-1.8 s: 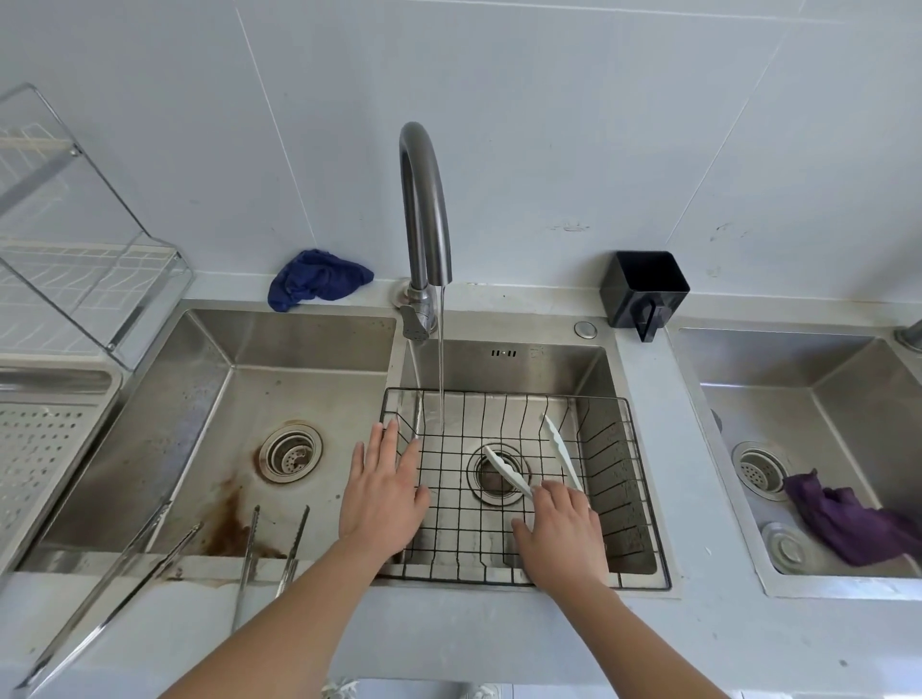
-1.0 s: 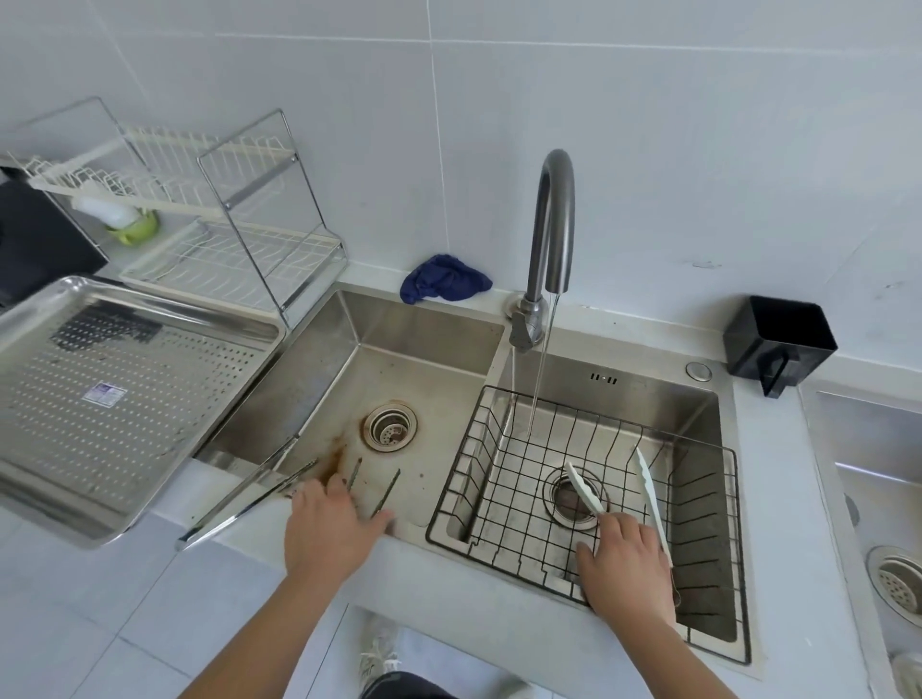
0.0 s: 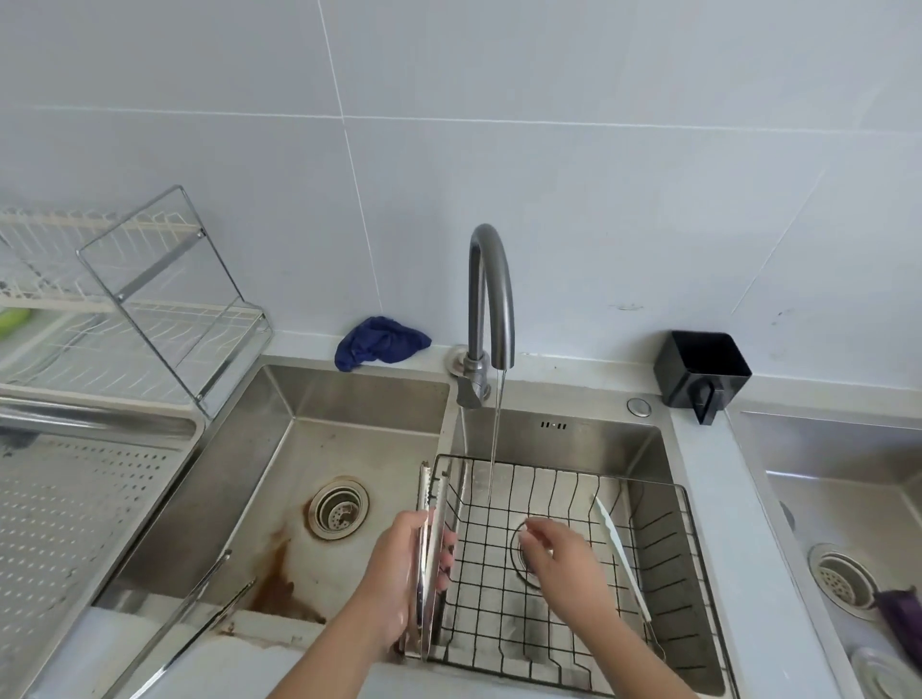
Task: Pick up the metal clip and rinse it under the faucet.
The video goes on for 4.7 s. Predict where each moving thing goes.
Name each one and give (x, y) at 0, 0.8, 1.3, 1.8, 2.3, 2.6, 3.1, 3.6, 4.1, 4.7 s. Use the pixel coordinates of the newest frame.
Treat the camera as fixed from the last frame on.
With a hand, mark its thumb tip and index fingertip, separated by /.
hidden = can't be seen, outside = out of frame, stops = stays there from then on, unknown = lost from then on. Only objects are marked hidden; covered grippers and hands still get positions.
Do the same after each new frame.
short metal tongs: (426, 559) (456, 516) (453, 514) (455, 517) (458, 513) (461, 510) (475, 474) (492, 462) stops
left hand: (437, 519)/(458, 542) (481, 507)/(491, 496) (475, 508)/(483, 507) (470, 508)/(478, 509) (468, 490)/(480, 493) (468, 480)/(482, 500) (479, 453)/(489, 477) (489, 436)/(512, 462) (484, 438)/(508, 452) (479, 437)/(505, 458)
right hand: (522, 533)/(521, 524) (491, 461)/(481, 473) (490, 462)/(480, 461) (485, 467)/(477, 463) (496, 439)/(483, 452) (495, 426)/(487, 450) (494, 414)/(495, 430) (486, 404)/(488, 431) (483, 420)/(483, 443) (479, 451)/(476, 453)

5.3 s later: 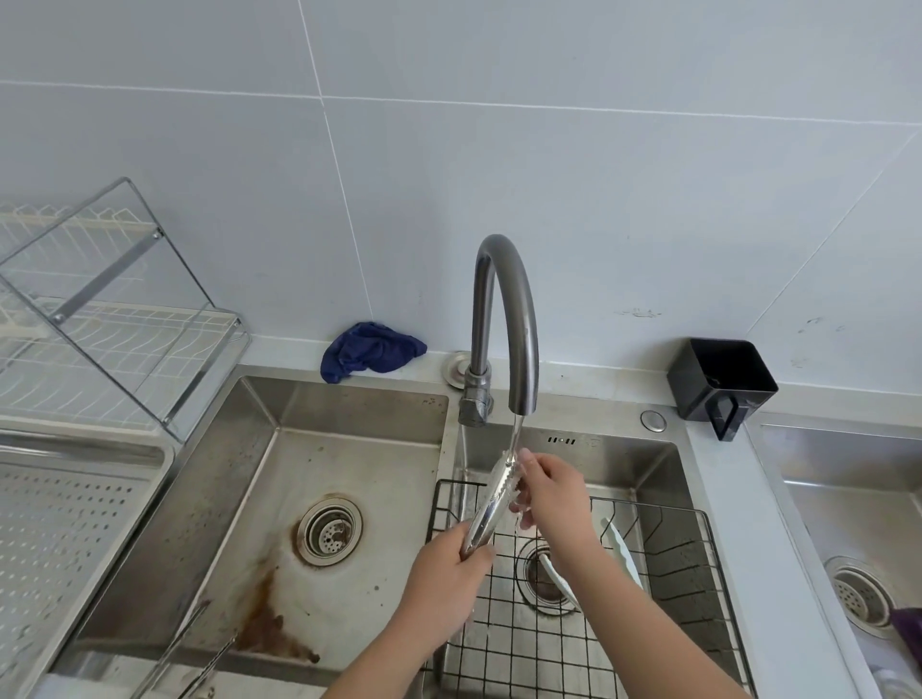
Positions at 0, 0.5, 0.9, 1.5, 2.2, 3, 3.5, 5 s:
short metal tongs: (480, 530) (463, 524) (460, 524) (460, 519) (471, 530) (459, 526) (450, 524) (503, 492)
left hand: (488, 546)/(491, 554) (470, 539)/(476, 544) (467, 532)/(477, 542) (465, 518)/(478, 529) (462, 503)/(481, 532) (463, 518)/(460, 543) (450, 528)/(452, 517) (508, 469)/(514, 512)
right hand: (519, 459)/(511, 481) (500, 479)/(484, 487) (493, 485)/(483, 489) (469, 499)/(479, 451) (503, 449)/(495, 457) (509, 467)/(494, 463) (494, 473)/(482, 480) (495, 432)/(505, 441)

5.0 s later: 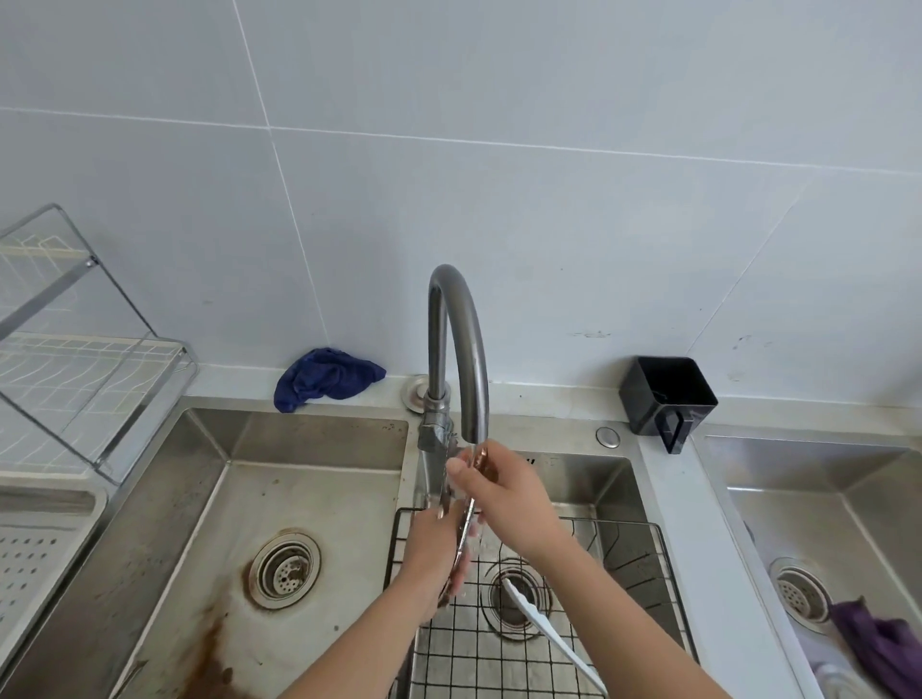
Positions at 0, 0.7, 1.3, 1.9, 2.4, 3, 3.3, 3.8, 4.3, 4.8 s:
short metal tongs: (462, 519) (455, 536) (455, 561) (447, 541) (455, 556) (425, 569) (468, 556) (479, 604) (483, 557) (541, 601)
left hand: (468, 494)/(475, 538) (455, 482)/(490, 518) (441, 477)/(492, 553) (441, 459)/(493, 519) (443, 481)/(495, 513) (420, 495)/(457, 521) (462, 484)/(500, 523) (482, 556)/(519, 572) (437, 642)/(440, 596) (424, 668)/(426, 621)
right hand: (452, 459)/(462, 468) (420, 478)/(440, 457) (440, 486)/(447, 466) (425, 451)/(431, 467) (450, 465)/(448, 476) (429, 464)/(423, 500) (446, 501)/(446, 483) (452, 540)/(469, 564) (436, 491)/(444, 497) (527, 595)/(564, 541)

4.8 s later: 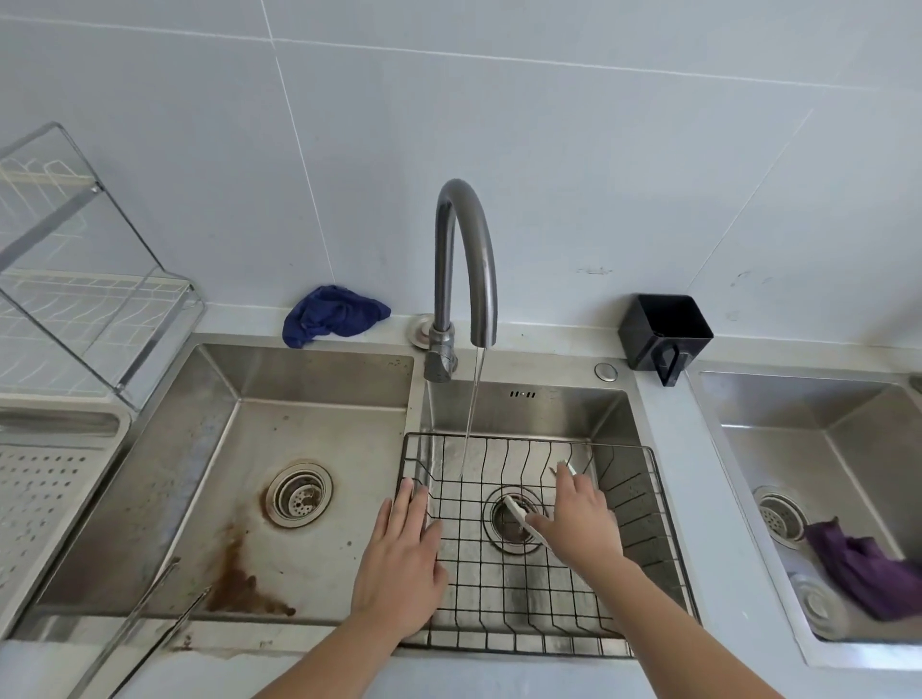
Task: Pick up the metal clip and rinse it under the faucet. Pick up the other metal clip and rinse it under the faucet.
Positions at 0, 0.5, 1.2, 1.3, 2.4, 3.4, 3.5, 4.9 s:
short metal tongs: (541, 504) (590, 544) stops
long metal tongs: (135, 641) (135, 641) (135, 641) (135, 641) (237, 576) (438, 481) stops
left hand: (433, 567)/(434, 530) (430, 567)/(430, 534) (348, 570)/(344, 525) (288, 585)/(283, 538) (290, 544)/(262, 562) (446, 491)/(461, 485) (448, 492)/(462, 480) (446, 473)/(458, 487)
right hand: (527, 508)/(562, 463) (518, 557)/(528, 532) (516, 570)/(524, 546) (515, 572)/(523, 547) (511, 565)/(517, 535) (466, 437)/(452, 449) (465, 438)/(451, 445) (459, 430)/(450, 438)

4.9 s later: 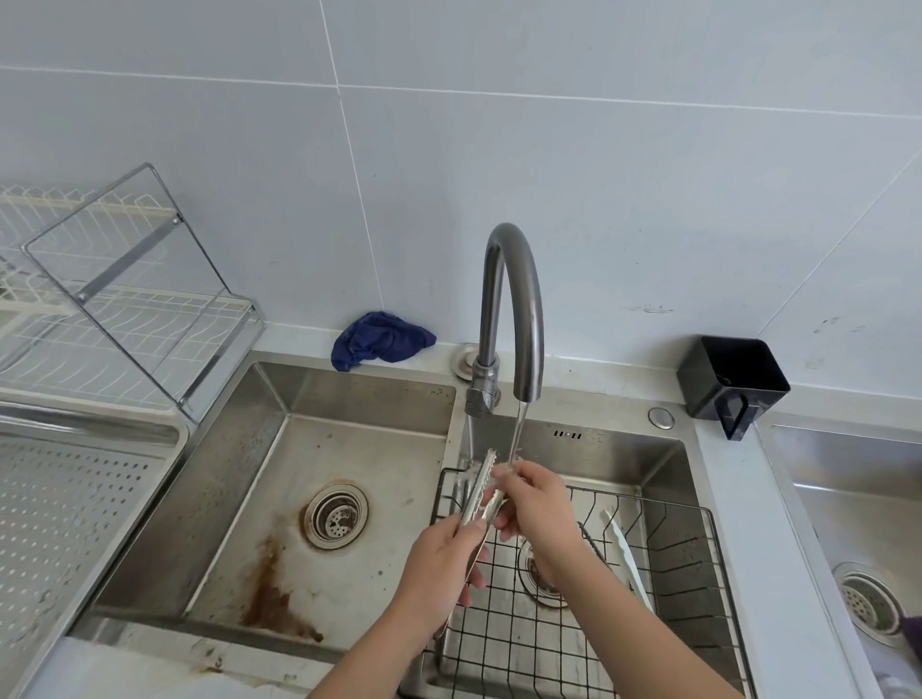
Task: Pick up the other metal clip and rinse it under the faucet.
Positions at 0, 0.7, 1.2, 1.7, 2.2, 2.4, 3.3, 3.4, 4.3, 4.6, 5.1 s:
long metal tongs: (470, 530) (472, 518) (482, 518) (498, 502) (503, 490) (492, 496) (462, 513) (457, 519) (457, 540) (462, 537) (482, 516)
left hand: (480, 521)/(492, 536) (481, 515)/(490, 534) (477, 474)/(497, 509) (487, 472)/(513, 505) (508, 464)/(533, 491) (492, 461)/(519, 479) (473, 504)/(470, 533) (468, 506)/(465, 535) (452, 494)/(469, 534) (459, 488)/(482, 527) (480, 465)/(506, 507)
right hand: (497, 474)/(487, 482) (499, 460)/(487, 473) (501, 452)/(494, 462) (498, 467)/(513, 486) (497, 506)/(493, 506) (509, 501)/(507, 497) (505, 476)/(491, 479) (505, 482)/(490, 488) (508, 455)/(495, 470) (508, 442)/(496, 462) (499, 437)/(486, 455)

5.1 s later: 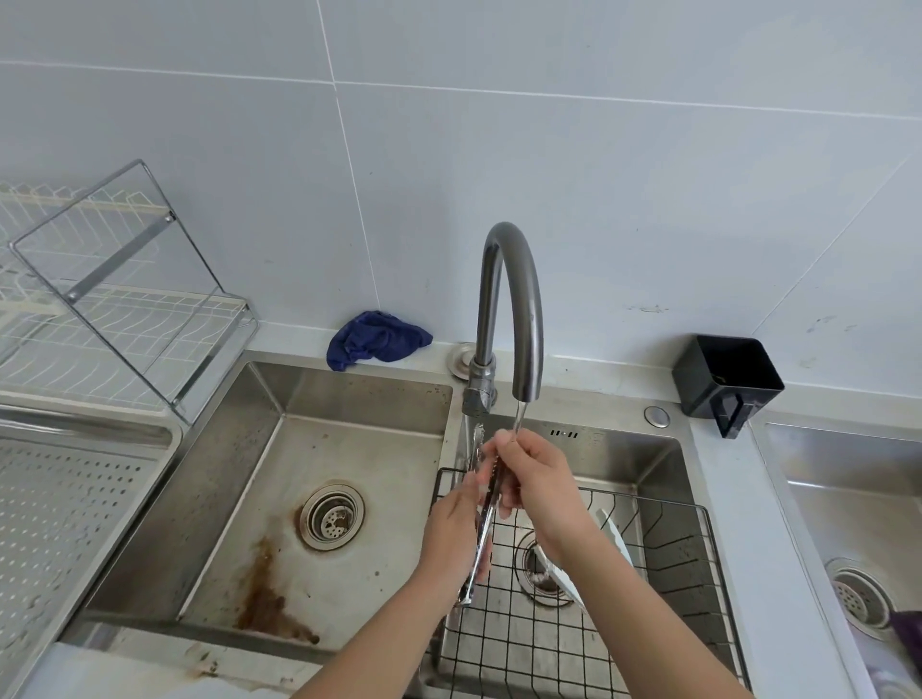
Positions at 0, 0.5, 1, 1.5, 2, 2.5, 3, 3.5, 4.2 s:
long metal tongs: (481, 516) (504, 486) (481, 478) (471, 489) (435, 518) (441, 510) (450, 504) (472, 514) (504, 491)
left hand: (478, 465)/(504, 507) (497, 425)/(521, 469) (497, 485)/(484, 503) (490, 497)/(470, 521) (441, 522)/(442, 544) (447, 515)/(422, 545) (458, 515)/(447, 537) (468, 497)/(469, 513) (508, 455)/(533, 505)
right hand: (497, 437)/(484, 454) (514, 429)/(509, 447) (522, 446)/(509, 437) (505, 453)/(507, 442) (500, 475)/(482, 482) (506, 475)/(492, 482) (496, 467)/(488, 470) (515, 456)/(492, 459) (511, 440)/(513, 429)

